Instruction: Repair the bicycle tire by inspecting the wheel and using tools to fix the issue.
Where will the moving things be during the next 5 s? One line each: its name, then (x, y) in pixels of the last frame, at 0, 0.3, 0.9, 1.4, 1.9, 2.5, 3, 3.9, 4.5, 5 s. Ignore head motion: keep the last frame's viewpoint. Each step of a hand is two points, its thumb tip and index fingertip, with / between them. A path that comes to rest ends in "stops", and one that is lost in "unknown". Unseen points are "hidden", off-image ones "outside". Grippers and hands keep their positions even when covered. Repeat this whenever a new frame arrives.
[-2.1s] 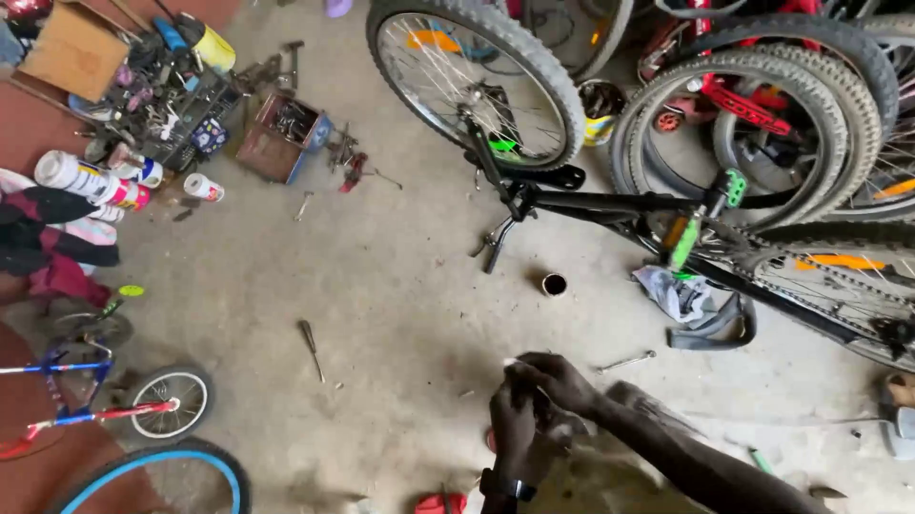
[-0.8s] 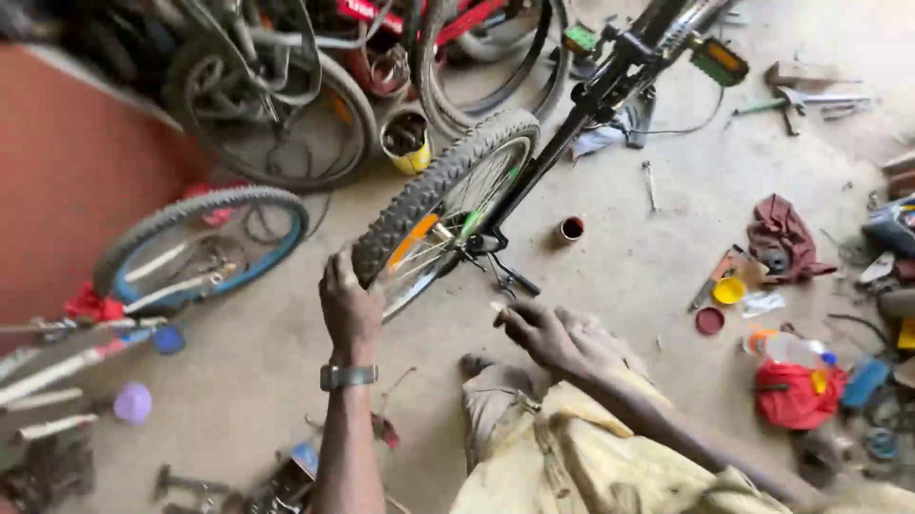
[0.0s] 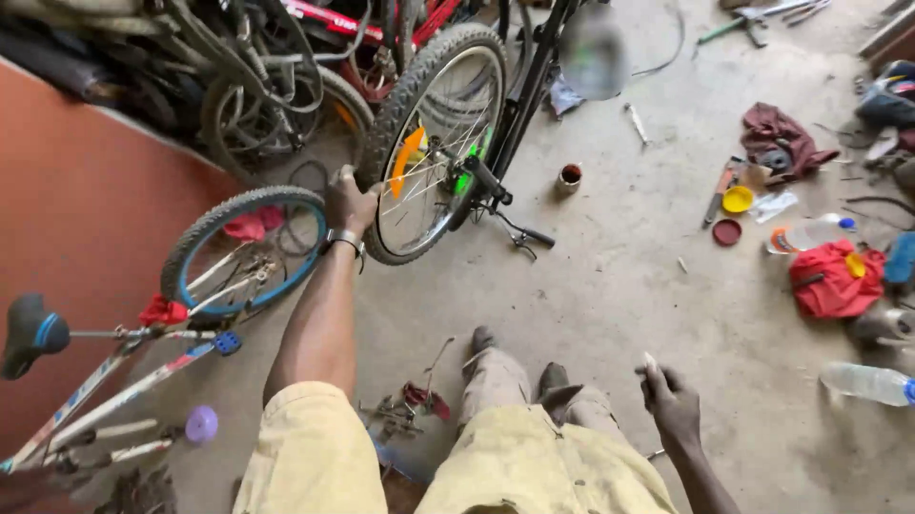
black bicycle's front wheel with knobby tire and orange reflector: (436, 146) (439, 145) (434, 148) (428, 147) (428, 141) (421, 161) (421, 161) (419, 161) (403, 167) (399, 166)
small silver valve piece: (649, 361) (585, 356) (431, 295) (457, 284) (468, 236) (457, 224) (440, 250) (418, 234) hidden hidden
left hand: (380, 182)/(358, 173) (374, 187)/(352, 175) (361, 194)/(344, 172) (365, 224)/(345, 207) (378, 193)/(347, 183) (456, 224)/(458, 229) (438, 252)/(437, 250) (420, 238)/(412, 238) (430, 242)/(420, 233) (427, 233)/(422, 230)
right hand: (649, 360)/(634, 367) (583, 355)/(577, 372) (431, 299)/(428, 307) (463, 288)/(459, 285) (472, 236)/(471, 242) (458, 220)/(459, 224) (443, 247)/(442, 245) (420, 231)/(416, 232) (421, 229)/(416, 227) (429, 227)/(424, 226)

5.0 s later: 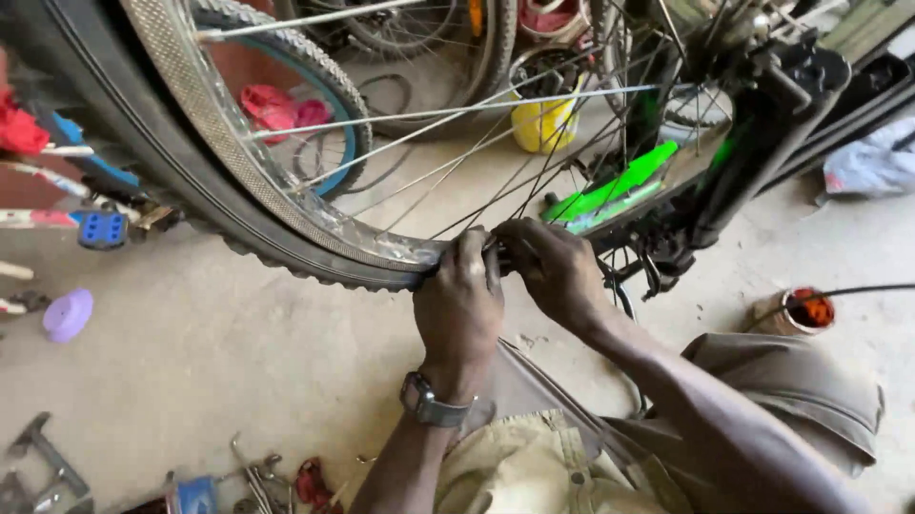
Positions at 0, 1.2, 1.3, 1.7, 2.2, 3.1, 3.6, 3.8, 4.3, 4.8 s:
black bicycle's front wheel with knobby tire and orange reflector: (529, 50) (513, 42) (513, 43) (517, 41) (513, 41) (522, 44) (523, 52) (524, 47) (515, 50) (508, 67)
small silver valve piece: hidden (507, 236) (506, 237) (509, 238) (512, 237) (529, 241) (535, 239) (529, 232) (526, 225) (532, 234)
left hand: (491, 253)/(485, 238) (504, 247)/(498, 238) (503, 247)/(497, 240) (505, 248)/(498, 237) (516, 244)/(506, 233) (528, 249)/(518, 238) (521, 237)/(517, 230) (522, 238)/(515, 231) (528, 229)/(518, 227) (534, 237)/(525, 230)
right hand: (505, 241)/(496, 230) (523, 220)/(514, 227) (527, 225)/(513, 231) (535, 247)/(528, 249) (514, 258)/(515, 258) (529, 264)/(530, 269) (546, 230)/(538, 216) (547, 224)/(530, 223) (541, 248)/(532, 224) (545, 263)/(533, 248)

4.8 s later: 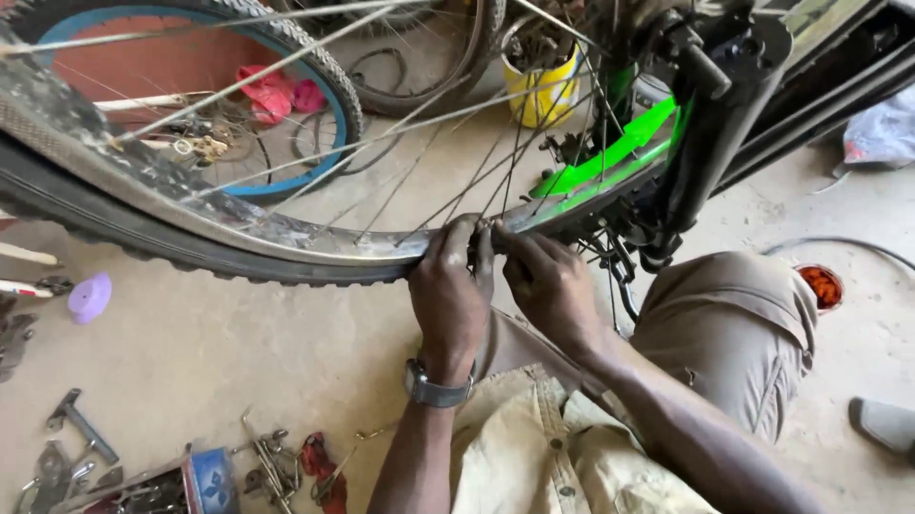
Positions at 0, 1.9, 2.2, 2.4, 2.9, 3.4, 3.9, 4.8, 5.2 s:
black bicycle's front wheel with knobby tire and orange reflector: (465, 43) hidden hidden (623, 26) outside (477, 15) (540, 32) outside outside
floor pump hose with nozzle: (844, 240) (906, 230) (872, 245) outside (781, 369) (632, 321) (746, 421) (699, 430) (680, 427)
right hand: (504, 254)/(490, 240) (732, 346)/(758, 326) (833, 308)/(841, 291) outside (711, 386)/(728, 341) (585, 347)/(615, 340) (531, 343)/(557, 330) (500, 358)/(532, 350) (491, 366)/(520, 359)

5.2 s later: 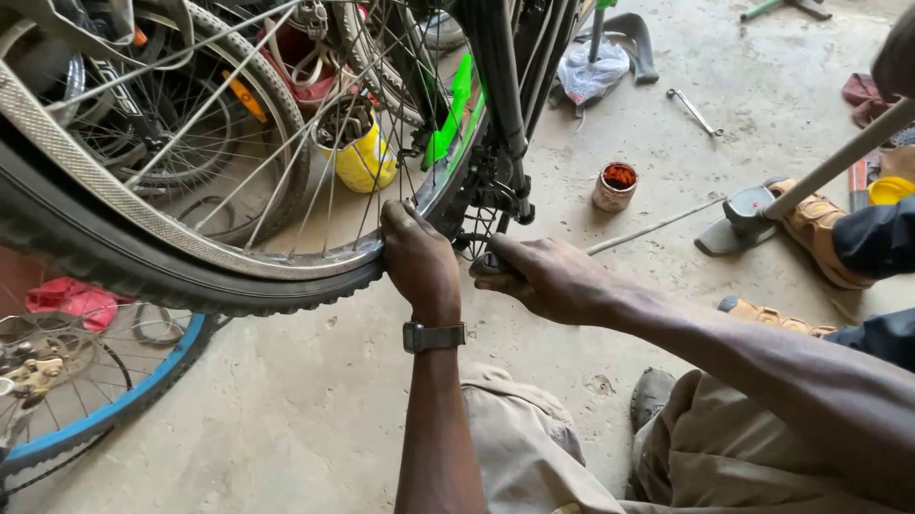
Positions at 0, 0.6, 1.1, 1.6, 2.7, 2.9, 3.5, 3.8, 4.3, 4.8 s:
black bicycle's front wheel with knobby tire and orange reflector: (286, 64) (276, 68) (277, 71) (277, 82) (287, 73) (288, 73) (295, 68) (301, 56) (328, 33) (297, 0)
floor pump hose with nozzle: (615, 240) (496, 295) (517, 316) (516, 316) (495, 284) (495, 307) (496, 309) (492, 316) (501, 328) (496, 324)
left hand: (409, 211)/(404, 207) (405, 209)/(404, 210) (407, 215)/(406, 210) (413, 216)/(406, 209) (407, 224)/(369, 224) (415, 228)/(364, 221) (402, 249)/(356, 240) (387, 241)/(361, 252) (386, 237)/(371, 255) (392, 255)/(377, 251)
right hand: (483, 282)/(497, 264) (422, 176)/(423, 158) (397, 184)/(389, 154) (397, 189)/(386, 174) (390, 190)/(373, 177) (378, 195)/(363, 182) (366, 196)/(355, 188) (361, 195)/(370, 198) (370, 204)/(362, 188) (369, 204)/(360, 184)

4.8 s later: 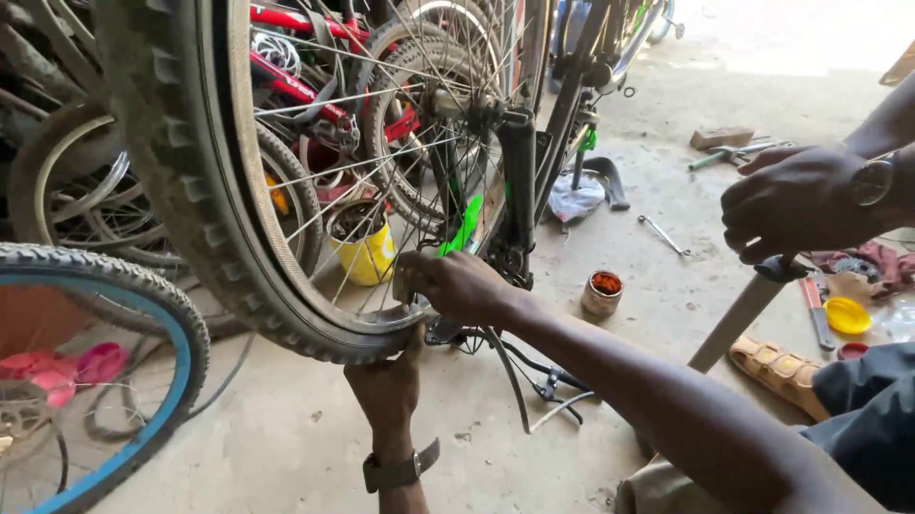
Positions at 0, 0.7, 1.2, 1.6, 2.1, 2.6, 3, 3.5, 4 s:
black bicycle's front wheel with knobby tire and orange reflector: (379, 114) (389, 93) (382, 97) (386, 96) (400, 89) (398, 97) (399, 97) (375, 101) (364, 130)
floor pump hose with nozzle: (519, 400) (513, 404) (514, 402) (510, 398) (509, 403) (509, 401) (513, 402) (510, 394) (497, 392)
left hand: (424, 323)/(408, 320) (416, 318)/(394, 320) (413, 321)/(394, 314) (415, 319)/(394, 319) (415, 322)/(402, 321) (419, 324)/(400, 314) (419, 323)/(405, 320) (424, 309)/(378, 299) (418, 299)/(372, 302)
right hand: (407, 275)/(397, 260) (408, 277)/(394, 255) (410, 278)/(394, 257) (409, 277)/(394, 255) (408, 279)/(393, 258) (409, 282)/(393, 260) (410, 280)/(393, 260) (410, 283)/(396, 268) (418, 257)/(404, 263)

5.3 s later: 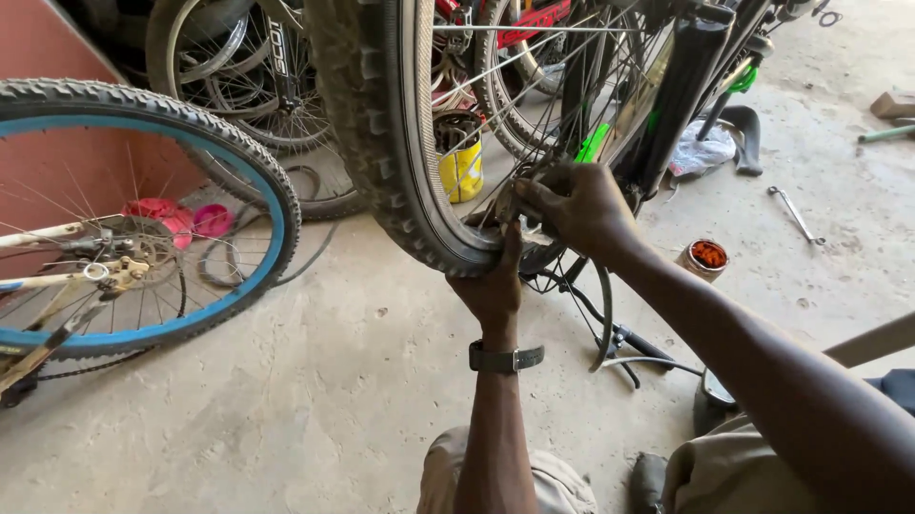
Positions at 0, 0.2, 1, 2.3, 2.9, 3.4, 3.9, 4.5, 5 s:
black bicycle's front wheel with knobby tire and orange reflector: (515, 43) (514, 51) (515, 49) (536, 20) outside outside outside outside outside
floor pump hose with nozzle: (608, 321) (617, 317) (633, 330) (639, 337) (631, 338) (633, 347) (637, 343) (637, 350) (635, 353)
left hand: (520, 221)/(482, 215) (520, 220)/(484, 216) (529, 249)/(489, 237) (528, 251)/(478, 206) (481, 252)/(438, 242) (512, 260)/(480, 238) (507, 261)/(471, 244) (517, 257)/(493, 240) (518, 259)/(500, 244)
right hand: (519, 182)/(529, 194) (515, 189)/(531, 227) (517, 190)/(526, 221) (522, 201)/(525, 214) (521, 194)/(528, 219) (523, 204)/(528, 214) (517, 193)/(530, 220) (515, 192)/(527, 219) (520, 203)/(524, 209)

